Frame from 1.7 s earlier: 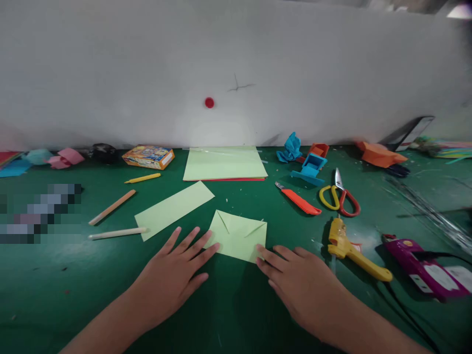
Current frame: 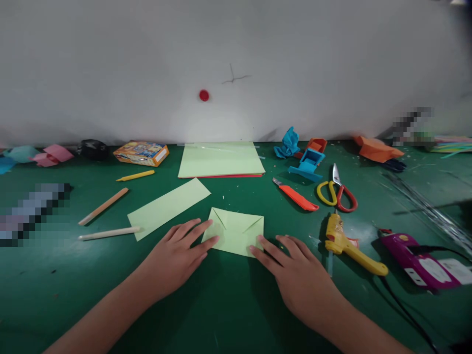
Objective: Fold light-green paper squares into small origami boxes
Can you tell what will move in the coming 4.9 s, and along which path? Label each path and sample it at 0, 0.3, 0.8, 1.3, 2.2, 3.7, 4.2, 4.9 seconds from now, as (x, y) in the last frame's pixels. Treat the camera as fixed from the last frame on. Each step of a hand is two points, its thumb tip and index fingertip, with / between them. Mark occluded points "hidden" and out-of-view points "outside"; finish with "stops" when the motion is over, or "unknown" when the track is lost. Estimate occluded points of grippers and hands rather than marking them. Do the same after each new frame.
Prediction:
light-green folded origami paper: (235, 232) (234, 232) (234, 232) (232, 229) (229, 221) (233, 228) (234, 227) (228, 226)
left hand: (202, 252)/(218, 239) (210, 270)/(229, 250) (192, 259)/(208, 242) (200, 276)/(215, 255) (207, 231)/(212, 231) (217, 230)/(222, 222) (218, 237)/(229, 229) (219, 252)/(230, 230)
right hand: (280, 272)/(252, 249) (277, 270)/(249, 250) (268, 265)/(250, 251) (252, 258)/(248, 248) (248, 253)/(243, 244) (250, 234)/(242, 225) (251, 238)/(240, 230) (218, 264)/(224, 220)

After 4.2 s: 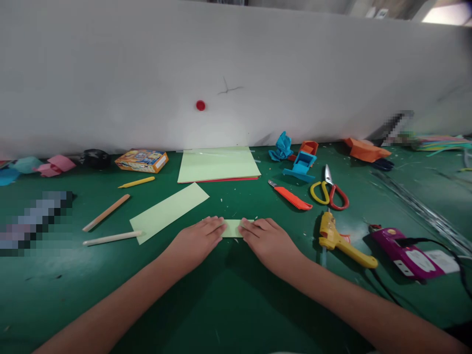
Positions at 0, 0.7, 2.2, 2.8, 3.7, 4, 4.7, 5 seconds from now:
light-green folded origami paper: (232, 228) (226, 227) (233, 240) (232, 242) (229, 251) stops
left hand: (217, 238)/(227, 230) (219, 252)/(228, 231) (206, 248)/(217, 230) (206, 257)/(213, 259) (209, 275)/(222, 255) (213, 272)/(223, 255) (217, 283)/(232, 253) (218, 284)/(235, 263)
right hand: (248, 238)/(238, 230) (218, 263)/(222, 222) (256, 236)/(243, 237) (255, 234)/(246, 230) (253, 250)/(242, 246) (251, 255)/(235, 252) (248, 265)/(232, 259) (249, 265)/(232, 258)

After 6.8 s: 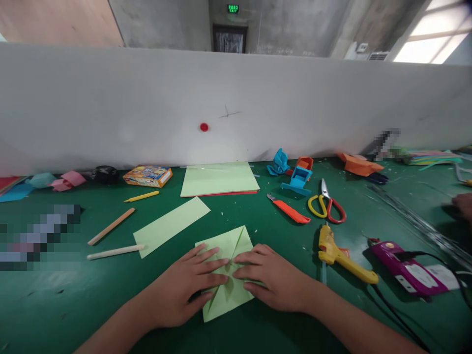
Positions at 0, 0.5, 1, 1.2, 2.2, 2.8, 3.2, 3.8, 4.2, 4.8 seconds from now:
light-green folded origami paper: (229, 268) (227, 261) (229, 271) (229, 267) (233, 267) (232, 263) (231, 256) (228, 254) (230, 259) (230, 253)
left hand: (209, 292)/(231, 281) (204, 271)/(225, 248) (208, 260)/(217, 267) (192, 253)/(204, 262) (219, 312)/(229, 280) (224, 299)/(229, 272) (221, 287)/(228, 271) (205, 263)/(218, 251) (202, 284)/(212, 269) (199, 276)/(215, 259)
right hand: (245, 287)/(234, 280) (246, 278)/(232, 253) (244, 262)/(239, 268) (254, 260)/(250, 264) (267, 253)/(258, 257) (248, 319)/(232, 274) (252, 279)/(239, 281) (256, 261)/(236, 252) (256, 267)/(244, 262) (265, 260)/(245, 240)

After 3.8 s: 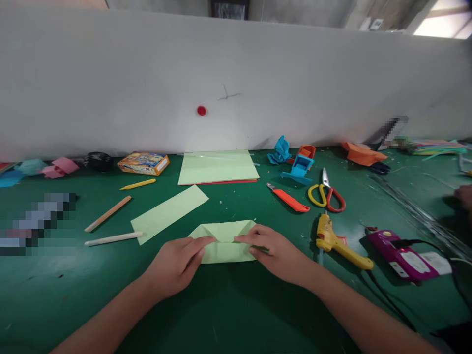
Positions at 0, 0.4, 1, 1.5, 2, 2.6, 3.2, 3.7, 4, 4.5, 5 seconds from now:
left hand: (202, 250)/(215, 239) (199, 270)/(210, 255) (197, 262)/(213, 246) (199, 265)/(213, 253) (198, 257)/(221, 248) (215, 269)/(228, 257) (223, 281)/(236, 258) (216, 303)/(226, 261) (211, 308)/(221, 266) (197, 318)/(205, 276) (187, 322)/(198, 280)
right hand: (253, 248)/(234, 240) (253, 254)/(241, 249) (262, 247)/(243, 228) (260, 245)/(243, 234) (260, 246)/(243, 239) (258, 246)/(239, 242) (248, 266)/(232, 250) (246, 295)/(236, 251) unknown

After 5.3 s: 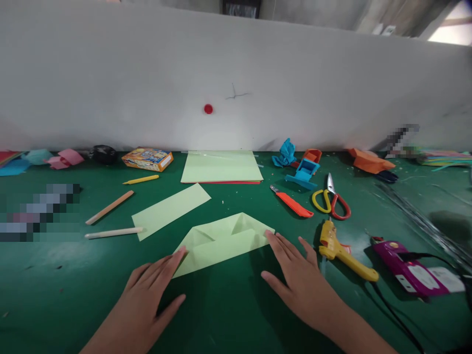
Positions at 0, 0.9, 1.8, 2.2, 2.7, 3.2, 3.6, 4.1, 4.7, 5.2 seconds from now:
light-green folded origami paper: (223, 241) (243, 246) (239, 236) (237, 228) (240, 226) (238, 222) (237, 220) (240, 221) (235, 224) (237, 227)
left hand: (178, 288)/(181, 248) (283, 318)/(297, 283) (230, 258)/(233, 240) (228, 251)/(232, 239) (221, 233)/(234, 225) (232, 249)/(239, 237) (235, 255)/(238, 235) (228, 271)/(239, 238) (199, 253)/(207, 229) (194, 249)/(205, 227)
right hand: (267, 270)/(265, 233) (263, 220)/(258, 198) (253, 240)/(240, 220) (252, 245)/(240, 245) (261, 230)/(246, 221) (260, 224)/(248, 214) (243, 254)/(235, 229) (248, 253)/(249, 223) (263, 245)/(261, 215) (272, 236)/(264, 209)

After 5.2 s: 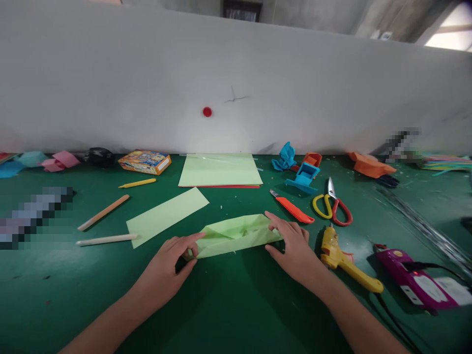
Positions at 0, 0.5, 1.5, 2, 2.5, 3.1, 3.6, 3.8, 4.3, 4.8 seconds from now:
light-green folded origami paper: (237, 234) (243, 255) (251, 244) (248, 257) (256, 258) (253, 259) (239, 284) (240, 289) (242, 287) (248, 286)
left hand: (191, 257)/(203, 234) (185, 254)/(200, 262) (230, 212)/(231, 203) (235, 218)/(234, 209) (239, 222)/(234, 211) (235, 226)/(233, 211) (233, 226)/(217, 228) (241, 225)/(215, 228) (238, 241)/(252, 223) (236, 243)/(253, 211)
right hand: (272, 243)/(264, 215) (279, 235)/(266, 222) (262, 222)/(253, 213) (259, 220)/(251, 217) (258, 222)/(254, 226) (259, 226)/(248, 225) (248, 243)/(244, 245) (243, 245)/(246, 243) (237, 243)/(245, 228) (243, 241)/(248, 246)

